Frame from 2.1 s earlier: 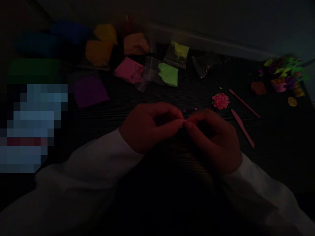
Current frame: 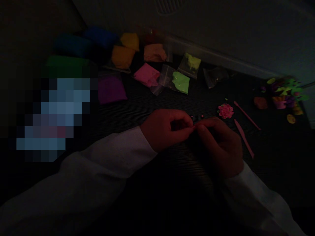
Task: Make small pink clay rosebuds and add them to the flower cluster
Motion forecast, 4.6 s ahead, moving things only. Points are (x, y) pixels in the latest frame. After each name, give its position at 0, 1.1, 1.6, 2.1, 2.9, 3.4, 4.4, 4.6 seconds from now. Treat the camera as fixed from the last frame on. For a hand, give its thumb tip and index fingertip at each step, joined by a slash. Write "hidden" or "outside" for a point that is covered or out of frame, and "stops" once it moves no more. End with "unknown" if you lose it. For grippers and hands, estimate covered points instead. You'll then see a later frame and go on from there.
left hand: (194, 130)/(193, 130) (192, 130)/(193, 130) (194, 129)/(193, 128) (195, 128)/(195, 126) (196, 124)/(194, 123) (195, 127)/(194, 124) (194, 129)/(194, 126) (195, 128)/(194, 127)
right hand: (199, 130)/(196, 129) (198, 133)/(199, 128) (204, 129)/(201, 122) (199, 131)/(199, 131) (198, 131)/(198, 128) (198, 131)/(198, 131) stops

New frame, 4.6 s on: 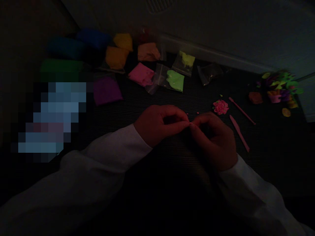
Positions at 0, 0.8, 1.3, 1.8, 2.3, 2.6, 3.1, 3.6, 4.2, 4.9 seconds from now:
right hand: (192, 128)/(193, 128) (191, 128)/(191, 127) (191, 128)/(190, 127) (191, 129)/(191, 128) (191, 128)/(191, 127) (191, 128)/(191, 127) (196, 126)/(192, 125) (194, 126)/(192, 123) stops

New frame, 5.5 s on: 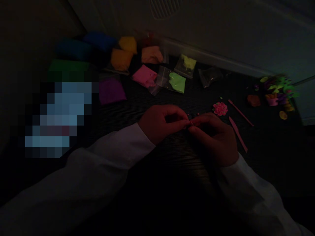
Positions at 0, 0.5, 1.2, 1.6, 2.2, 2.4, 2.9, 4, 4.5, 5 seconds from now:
small pink clay petal: (190, 123) (192, 122) (194, 122) (195, 121) (193, 122) (192, 121) (197, 118) (193, 108) stops
left hand: (189, 123)/(188, 122) (190, 122)/(188, 122) (190, 120)/(188, 121) (190, 120)/(188, 120) (189, 119)/(190, 117) (188, 121)/(191, 117) (188, 115)/(187, 111) (189, 113)/(192, 108) (189, 114)/(190, 111) (191, 113)/(189, 109)
right hand: (190, 130)/(191, 124) (192, 127)/(193, 125) (197, 125)/(198, 125) (197, 124)/(198, 124) (196, 125)/(195, 124) (193, 126)/(193, 124) (200, 122)/(197, 119) (195, 113)/(194, 111) (195, 113)/(193, 109) (195, 114)/(193, 112)

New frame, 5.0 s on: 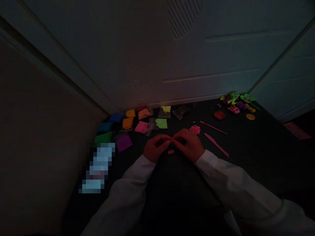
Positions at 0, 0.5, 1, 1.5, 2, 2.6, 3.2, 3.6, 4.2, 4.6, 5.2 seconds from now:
small pink clay petal: (171, 140) (170, 140) (170, 138) (172, 139) (172, 139) (172, 140) (176, 143) (175, 150) stops
left hand: (170, 142)/(170, 139) (169, 140)/(171, 142) (169, 140)/(170, 139) (171, 142)/(171, 140) (171, 142)/(170, 141) (173, 144)/(172, 142) (171, 144)/(171, 141) (170, 151)/(171, 150) (169, 150)/(170, 149) (170, 152)/(174, 151) (169, 152)/(173, 152)
right hand: (173, 141)/(173, 140) (173, 143)/(173, 142) (175, 142)/(172, 138) (175, 142)/(174, 141) (174, 142)/(173, 141) (174, 140)/(173, 141) (178, 143)/(179, 144) (178, 150)/(179, 150) stops

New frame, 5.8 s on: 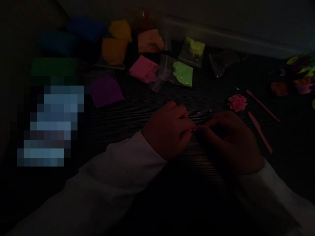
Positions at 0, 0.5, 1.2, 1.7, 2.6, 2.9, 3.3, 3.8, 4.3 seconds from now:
left hand: (191, 129)/(195, 129) (192, 129)/(196, 128) (193, 132)/(201, 128) (192, 132)/(197, 129) (192, 132)/(200, 127) (192, 128)/(200, 125) (191, 126)/(190, 124) (187, 114)/(187, 112) (182, 103)/(182, 101)
right hand: (204, 129)/(205, 128) (203, 129)/(205, 127) (211, 126)/(209, 125) (211, 134)/(201, 125) (212, 135)/(202, 128) (212, 136)/(202, 130) (209, 137)/(199, 129) (209, 122)/(205, 114) (203, 116)/(200, 114)

